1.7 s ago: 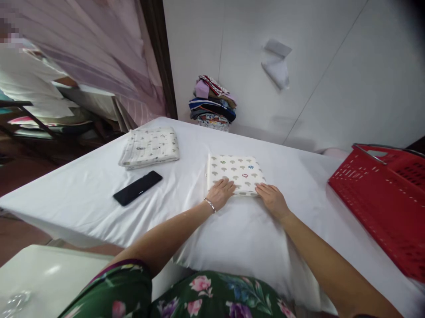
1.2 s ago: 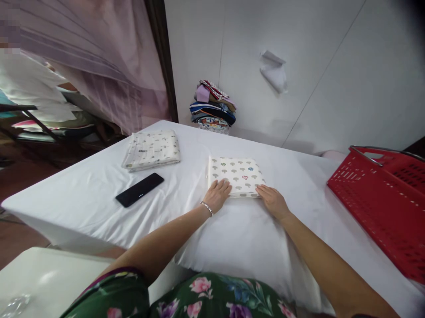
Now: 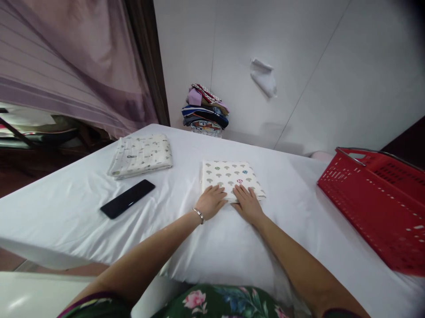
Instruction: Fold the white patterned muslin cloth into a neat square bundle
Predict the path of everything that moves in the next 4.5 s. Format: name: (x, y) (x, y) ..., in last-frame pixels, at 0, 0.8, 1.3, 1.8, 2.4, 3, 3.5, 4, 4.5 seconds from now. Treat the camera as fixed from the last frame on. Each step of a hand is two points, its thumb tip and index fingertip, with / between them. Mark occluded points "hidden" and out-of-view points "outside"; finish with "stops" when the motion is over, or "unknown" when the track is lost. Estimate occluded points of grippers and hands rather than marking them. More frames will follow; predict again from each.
left hand: (225, 199)/(227, 193) (220, 194)/(218, 184) (210, 190)/(205, 179) (219, 196)/(217, 187) (218, 195)/(218, 190) (217, 195)/(217, 191) (216, 194)/(216, 189) (217, 193)/(219, 184) (221, 195)/(223, 188)
right hand: (234, 204)/(232, 190) (252, 190)/(251, 187) (250, 181)/(258, 179) (254, 183)/(259, 182) (216, 174)/(218, 166) (204, 174)/(206, 166) (231, 186)/(232, 179) (257, 187)/(260, 181) (251, 184)/(253, 178)

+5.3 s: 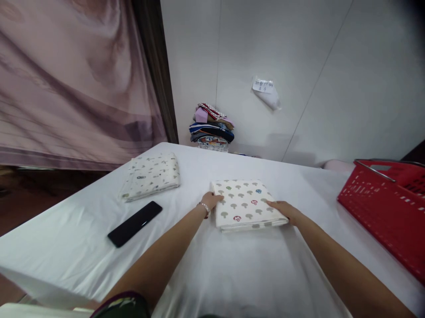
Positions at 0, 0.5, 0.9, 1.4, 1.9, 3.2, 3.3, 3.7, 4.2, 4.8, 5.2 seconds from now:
white mushroom-print muslin cloth: (246, 204) (237, 209) stops
left hand: (222, 197)/(217, 196) (215, 195)/(206, 192) (218, 191)/(210, 181) (202, 189)/(200, 185) (199, 203)/(201, 201) (210, 207)/(212, 207) (210, 207)/(212, 207) (213, 216)/(215, 210) (213, 209)/(214, 211) (212, 211)/(214, 211) (211, 218)/(216, 214)
right hand: (266, 203)/(267, 207) (266, 202)/(263, 205) (263, 198)/(265, 194) (272, 209)/(272, 202) (238, 236)/(238, 235) (244, 240)/(237, 233) (244, 240)/(236, 233) (244, 238)/(237, 231) (244, 240)/(237, 231) (241, 238)/(236, 232) (237, 244)/(235, 234)

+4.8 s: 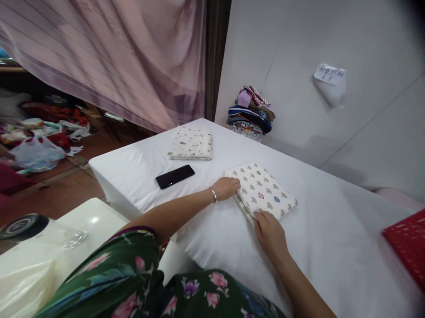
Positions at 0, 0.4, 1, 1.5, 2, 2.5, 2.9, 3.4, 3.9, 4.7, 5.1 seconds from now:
left hand: (234, 189)/(236, 190) (232, 194)/(237, 193) (236, 194)/(237, 192) (229, 185)/(230, 183) (233, 185)/(237, 185) (236, 194)/(241, 192) (234, 194)/(236, 193) (249, 197)/(248, 184) (246, 196)/(247, 184) (247, 181)/(244, 172) (244, 181)/(242, 172)
right hand: (257, 220)/(254, 214) (252, 223)/(252, 215) (256, 223)/(253, 219) (255, 224)/(252, 217) (255, 225)/(251, 217) (254, 216)/(252, 212) (254, 220)/(249, 214) (253, 221)/(247, 216) (240, 220)/(243, 202) (240, 223)/(242, 204) (258, 194)/(261, 185)

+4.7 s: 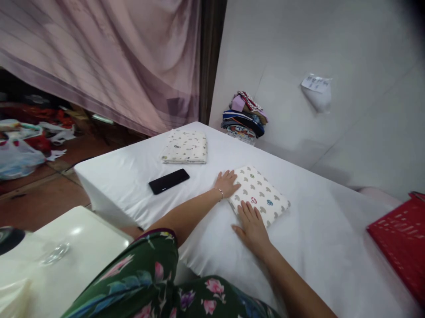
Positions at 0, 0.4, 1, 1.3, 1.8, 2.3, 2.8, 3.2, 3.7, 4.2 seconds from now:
white mushroom-print muslin cloth: (256, 195) (256, 195) (252, 196) (254, 199) (242, 195) (241, 193) (244, 194) (242, 193) (241, 193) (240, 197)
left hand: (242, 184)/(239, 175) (239, 184)/(237, 176) (238, 175)/(231, 170) (236, 179)/(228, 174) (236, 170)/(233, 160) (234, 190)/(233, 176) (231, 218)/(236, 198) (227, 212)/(232, 199) (226, 214)/(232, 201) (225, 219)/(233, 204)
right hand: (236, 226)/(238, 208) (253, 197)/(255, 188) (279, 195)/(281, 193) (276, 198)/(276, 200) (266, 207)/(262, 213) (261, 202)/(265, 195) (267, 233)/(270, 216) (265, 223)/(269, 207) (265, 226)/(269, 211) (266, 229)/(266, 212)

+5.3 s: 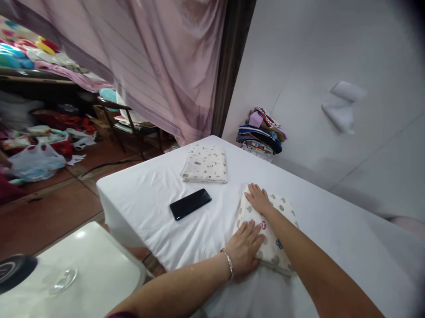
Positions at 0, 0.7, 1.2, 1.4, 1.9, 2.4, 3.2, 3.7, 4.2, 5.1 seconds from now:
left hand: (262, 261)/(265, 236) (264, 267)/(267, 244) (275, 272)/(275, 268) (271, 237)/(272, 222) (265, 234)/(258, 214) (267, 204)/(258, 190) unknown
right hand: (247, 193)/(249, 185) (245, 194)/(247, 185) (245, 193)/(247, 185) (245, 193)/(246, 185) (258, 198)/(260, 190) (285, 196)/(284, 191) (282, 195)/(281, 198) (281, 195)/(283, 199) (275, 200)/(277, 191) (266, 226)/(268, 211)

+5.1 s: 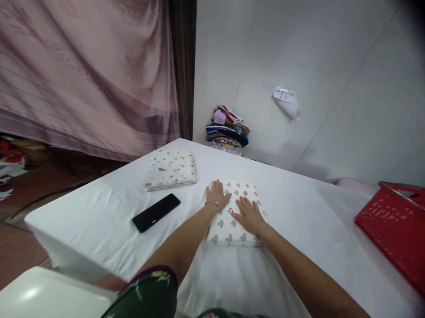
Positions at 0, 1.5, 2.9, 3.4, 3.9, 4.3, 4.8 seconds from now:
left hand: (230, 192)/(222, 183) (235, 229)/(230, 212) (217, 201)/(211, 202) (216, 187)/(211, 190) (220, 184)/(213, 183) (223, 188)/(215, 181) (222, 188)/(215, 181)
right hand: (233, 214)/(236, 201) (250, 238)/(249, 217) (232, 219)/(233, 206) (232, 220)/(233, 206) (232, 220)/(232, 207) (235, 205)/(235, 195) (255, 187)/(254, 185)

